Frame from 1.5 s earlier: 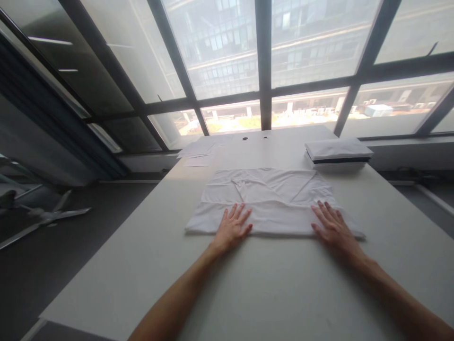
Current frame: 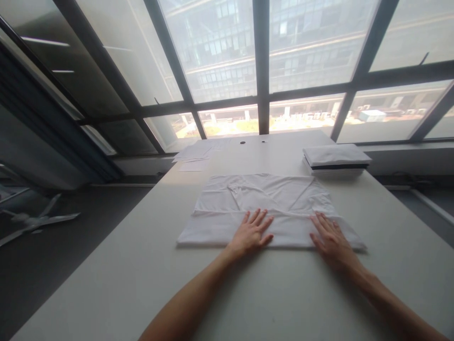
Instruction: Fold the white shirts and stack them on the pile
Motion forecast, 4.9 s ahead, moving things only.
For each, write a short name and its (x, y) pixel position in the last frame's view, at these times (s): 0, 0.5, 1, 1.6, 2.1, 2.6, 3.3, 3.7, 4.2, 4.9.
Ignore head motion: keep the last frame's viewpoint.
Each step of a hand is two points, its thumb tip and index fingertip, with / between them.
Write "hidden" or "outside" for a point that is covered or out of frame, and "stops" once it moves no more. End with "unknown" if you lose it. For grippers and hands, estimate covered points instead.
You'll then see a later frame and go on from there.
right hand: (313, 234)/(310, 216) (262, 225)/(259, 210) (308, 220)/(309, 205) (310, 219)/(309, 207) (310, 220)/(308, 208) (310, 221)/(308, 208) (310, 220)/(309, 208) (310, 220)/(308, 208) (312, 221)/(307, 207) (300, 237)/(291, 230)

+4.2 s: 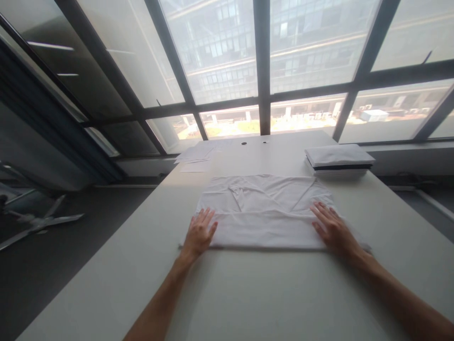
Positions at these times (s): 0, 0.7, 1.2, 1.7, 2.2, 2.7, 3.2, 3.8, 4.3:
white shirt: (268, 211) (266, 214) (278, 251) (278, 244) (272, 238) (277, 241) (289, 273) (292, 269) (292, 263)
left hand: (216, 222)/(216, 211) (237, 239)/(242, 224) (244, 284)/(248, 256) (219, 204)/(221, 196) (216, 192)/(218, 186) (210, 187)/(210, 187) (197, 217)/(199, 215) (197, 237)/(206, 234) (263, 231)/(265, 217)
right hand: (314, 222)/(309, 208) (302, 238)/(293, 231) (328, 279)/(316, 272) (324, 197)/(318, 193) (315, 193)/(309, 190) (320, 190)/(316, 189) (336, 211)/(333, 213) (339, 226)/(332, 230) (291, 218)/(286, 207)

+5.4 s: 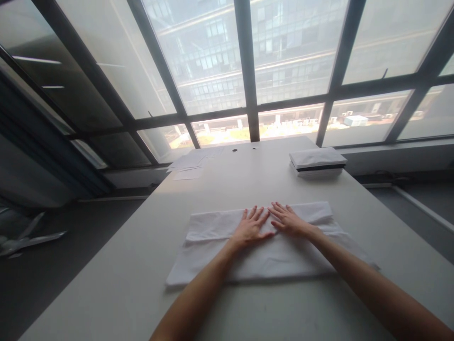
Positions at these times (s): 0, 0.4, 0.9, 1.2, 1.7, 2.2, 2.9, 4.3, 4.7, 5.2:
white shirt: (264, 242) (264, 242) (264, 242) (264, 242) (264, 242) (264, 242) (264, 242) (268, 238) (271, 235) (263, 237)
right hand: (272, 223)/(268, 209) (275, 221)/(273, 208) (314, 206)/(316, 196) (281, 211)/(280, 200) (282, 214)/(281, 203) (282, 214)/(282, 204) (284, 211)/(282, 202) (347, 223)/(339, 226) (339, 224)/(328, 223) (337, 219)/(327, 213)

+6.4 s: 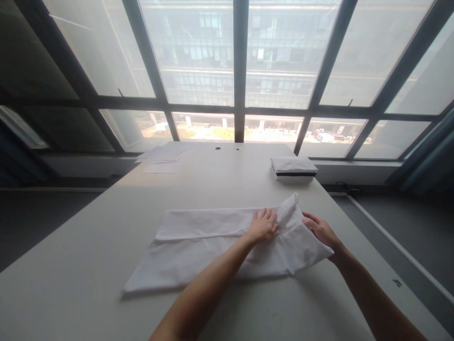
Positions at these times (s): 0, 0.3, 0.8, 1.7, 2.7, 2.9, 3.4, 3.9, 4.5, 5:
white shirt: (231, 242) (222, 245) (218, 245) (221, 242) stops
left hand: (278, 224)/(277, 212) (250, 195)/(253, 190) (250, 212)/(253, 204) (263, 218)/(265, 210) (269, 235)/(260, 216) (267, 233)/(261, 216) (264, 232)/(260, 216) (265, 233)/(261, 217) (253, 222)/(250, 210) (253, 221)/(248, 208)
right hand: (302, 220)/(297, 215) (275, 222)/(273, 213) (280, 221)/(273, 216) (252, 275)/(252, 245) (270, 213)/(269, 203) (269, 230)/(265, 217) (285, 239)/(277, 223) (265, 220)/(266, 208) (266, 225)/(262, 213) (254, 238)/(255, 220)

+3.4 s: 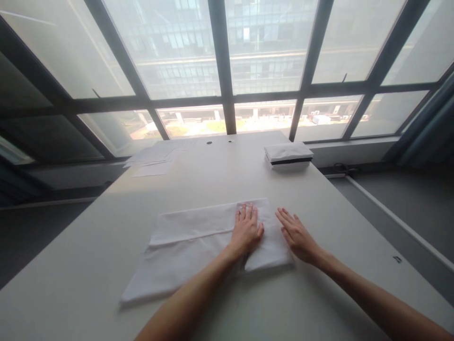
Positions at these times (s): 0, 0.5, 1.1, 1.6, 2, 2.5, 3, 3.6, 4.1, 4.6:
white shirt: (211, 244) (211, 244) (211, 244) (211, 244) (211, 244) (211, 244) (212, 246) (213, 242) (239, 237) (241, 239)
left hand: (262, 224)/(257, 208) (262, 225)/(257, 209) (250, 214)/(246, 203) (249, 214)/(243, 201) (183, 228)/(177, 218) (144, 235)/(147, 231) (155, 242)/(145, 258) (155, 236)/(155, 235) (210, 226)/(209, 221) (212, 226)/(216, 223)
right hand: (282, 228)/(273, 213) (262, 212)/(262, 199) (263, 216)/(258, 205) (251, 231)/(251, 213) stops

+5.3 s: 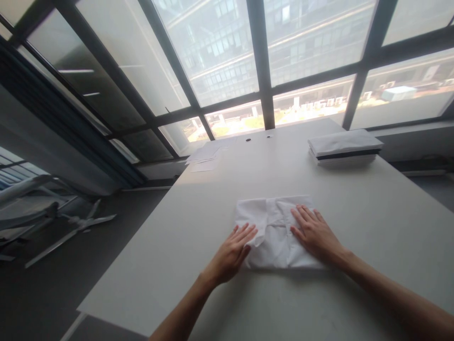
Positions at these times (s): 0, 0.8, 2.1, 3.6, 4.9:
left hand: (251, 248)/(260, 231) (260, 267)/(266, 240) (237, 264)/(253, 248) (258, 212)/(260, 200) (241, 267)/(248, 246)
right hand: (293, 226)/(292, 210) (277, 210)/(274, 199) (264, 201)/(263, 198) (257, 252)/(260, 225) (261, 264)/(245, 243)

